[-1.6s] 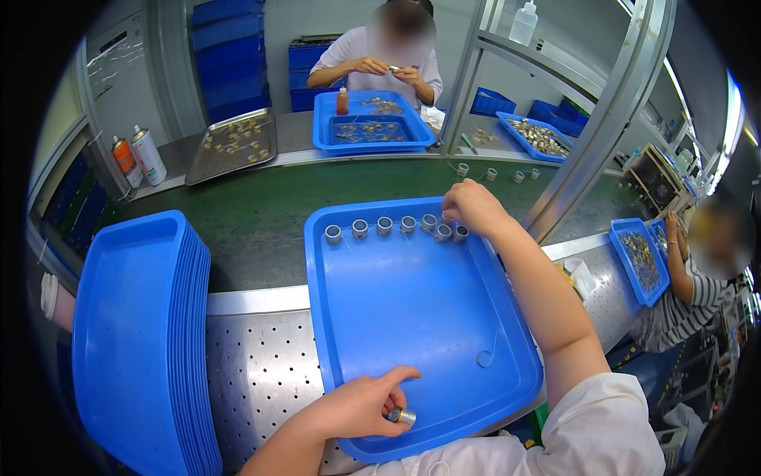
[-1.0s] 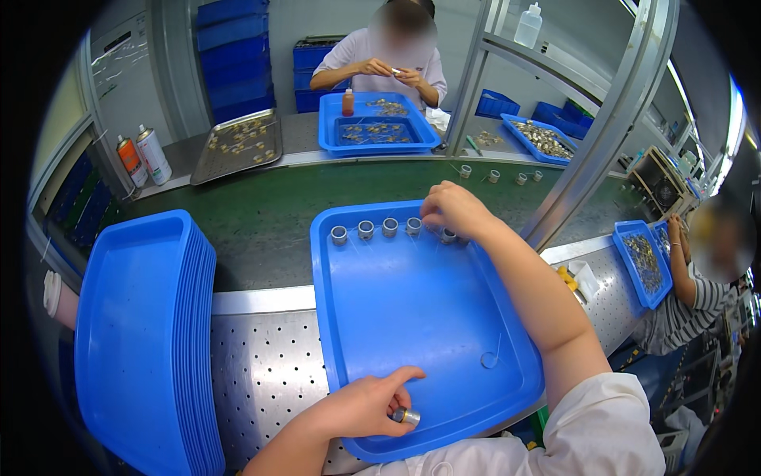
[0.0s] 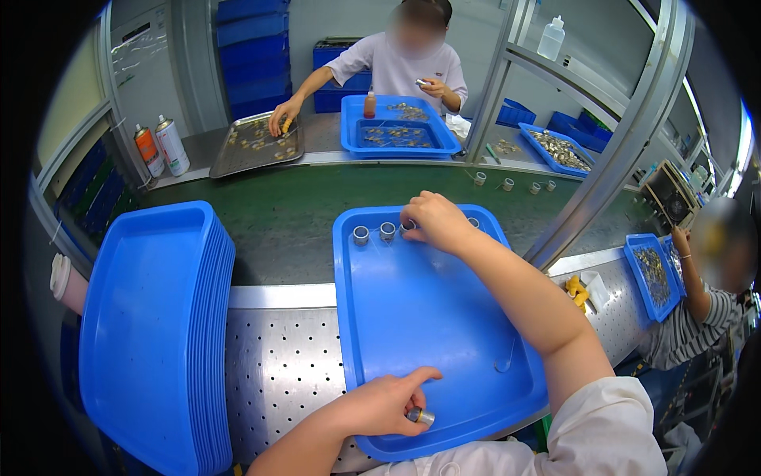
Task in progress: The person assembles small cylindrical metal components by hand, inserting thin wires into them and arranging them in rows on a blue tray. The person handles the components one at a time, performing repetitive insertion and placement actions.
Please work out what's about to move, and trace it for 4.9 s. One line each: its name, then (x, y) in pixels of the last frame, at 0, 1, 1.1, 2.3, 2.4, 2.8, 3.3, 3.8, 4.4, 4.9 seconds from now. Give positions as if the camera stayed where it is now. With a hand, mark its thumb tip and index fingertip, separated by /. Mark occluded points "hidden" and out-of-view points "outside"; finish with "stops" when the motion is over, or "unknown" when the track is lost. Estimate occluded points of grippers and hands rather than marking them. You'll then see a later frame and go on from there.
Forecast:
small metal cylinder with wire: (480, 178) (480, 177) (478, 178) (447, 239) stops
small metal cylinder with wire: (508, 184) (508, 184) (508, 184) hidden hidden (499, 183) (428, 235) (422, 240) stops
right hand: (408, 236)/(407, 228) (482, 176)/(479, 176) (482, 176)/(480, 177) (493, 179)/(493, 175) (495, 180)/(498, 177) (504, 182)/(502, 184) (436, 237)/(434, 232) (443, 216)/(442, 209) (514, 187)/(527, 179) (515, 179)/(516, 182)

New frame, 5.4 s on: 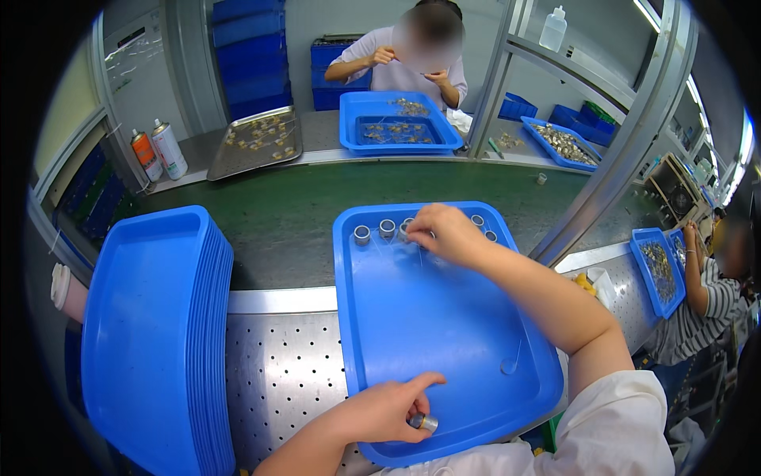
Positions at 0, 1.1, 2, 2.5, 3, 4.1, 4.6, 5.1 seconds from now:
small metal cylinder with wire: (541, 178) (541, 178) (614, 257) (375, 255) (385, 245) stops
left hand: (432, 436)/(442, 388) (409, 437)/(413, 374) (431, 433)/(449, 382) (440, 431)/(459, 383) stops
right hand: (412, 239)/(410, 234) (569, 216)/(570, 204) (614, 264)/(612, 266) (390, 258)/(381, 253) (403, 241)/(395, 234) (404, 215)/(399, 210) (401, 221)/(399, 214) (366, 237)/(364, 231)

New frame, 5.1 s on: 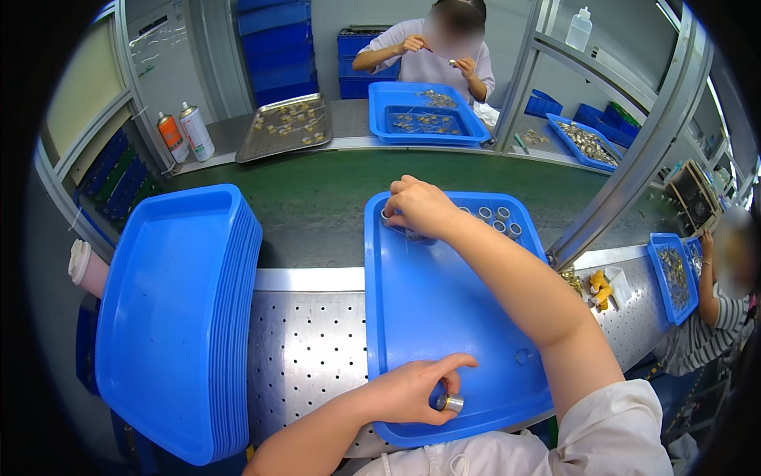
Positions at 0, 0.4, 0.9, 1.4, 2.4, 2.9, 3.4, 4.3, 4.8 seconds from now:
small metal cylinder with wire: (485, 214) hidden hidden hidden hidden hidden hidden (463, 213) (459, 214)
right hand: (394, 222)/(392, 216) (426, 217)/(422, 213) (421, 216)/(414, 211) (438, 218)/(435, 212) (457, 215)/(453, 211) (450, 214)/(447, 210) (460, 240)/(456, 234) (462, 218)/(465, 214) (462, 217)/(465, 212)

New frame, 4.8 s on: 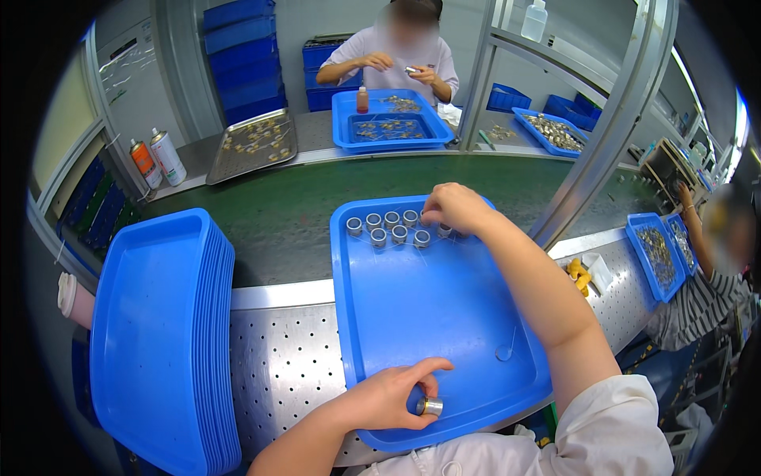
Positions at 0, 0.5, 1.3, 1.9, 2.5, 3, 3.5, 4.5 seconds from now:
small metal cylinder with wire: (445, 230) (443, 243) (445, 244) (445, 244) (445, 244) (445, 244) (445, 244) (482, 229)
small metal cylinder with wire: (464, 231) (464, 231) (464, 231) (466, 226) (461, 216) stops
small metal cylinder with wire: hidden hidden hidden (480, 232) (480, 232) (479, 224) (475, 216) (475, 215)
right hand: (430, 220)/(432, 214) (451, 239)/(451, 227) (448, 220)/(449, 216) (473, 230)/(472, 224) (467, 221)/(466, 216) (483, 229)/(484, 224) (483, 221)/(479, 216) (489, 236)/(486, 229)

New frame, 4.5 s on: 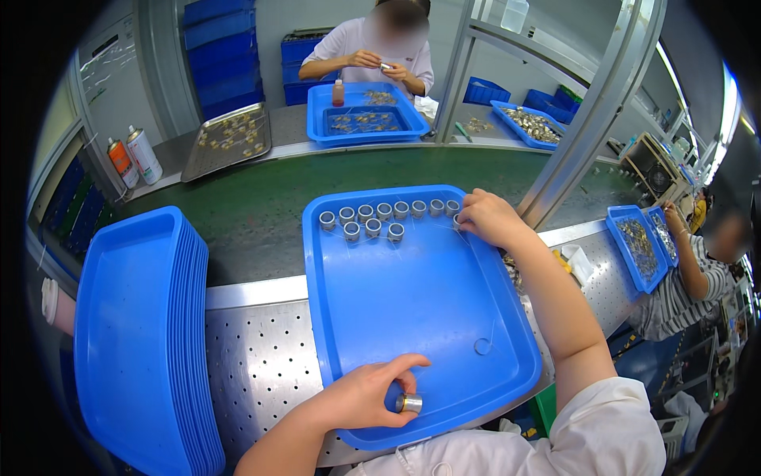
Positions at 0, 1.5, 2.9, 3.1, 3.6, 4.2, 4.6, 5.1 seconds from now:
small metal cylinder with wire: (396, 232) (441, 230) (436, 224) (436, 224) (435, 223) hidden hidden hidden
small metal cylinder with wire: (372, 227) (372, 227) (372, 227) (372, 227) (372, 227) (372, 227) (376, 239) (412, 226)
right hand: (466, 228)/(463, 222) (449, 235)/(447, 230) (466, 230)/(466, 223) (458, 227)/(456, 224) (443, 230)/(440, 224) (423, 233)/(420, 222) (385, 245)/(382, 238) (421, 235)/(417, 229)

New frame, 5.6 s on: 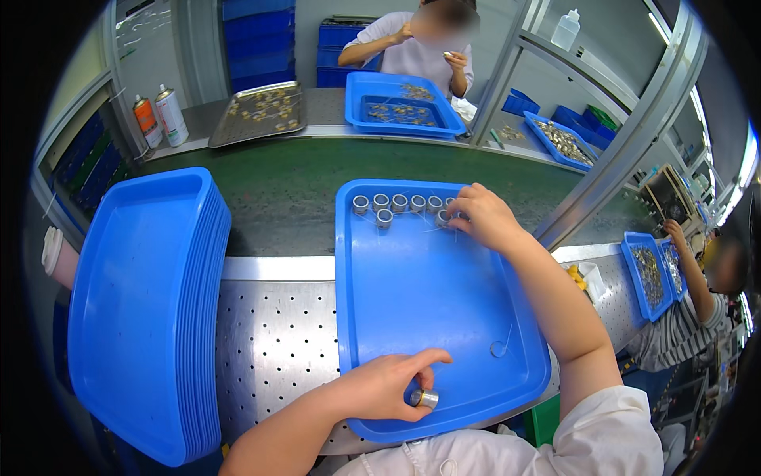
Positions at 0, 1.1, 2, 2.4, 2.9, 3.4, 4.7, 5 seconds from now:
metal cylinder with brass rim and wire: (426, 399) (426, 397) (465, 342) (480, 331) (476, 343) (473, 352) (472, 344) (476, 341)
small metal cylinder with wire: (384, 218) (429, 218) (447, 219) stops
left hand: (428, 410)/(448, 366) (429, 408)/(449, 361) (454, 357)/(486, 303) (466, 355)/(464, 312) (466, 360)/(467, 328) (462, 370)/(465, 337) (445, 356)/(454, 348) (447, 357)/(457, 348)
right hand: (457, 224)/(451, 215) (437, 226)/(433, 217) (469, 356)/(460, 323) (479, 349)/(488, 316) (477, 358)/(484, 329) (477, 364)/(480, 340) (472, 357)/(483, 337) (476, 356)/(484, 335)

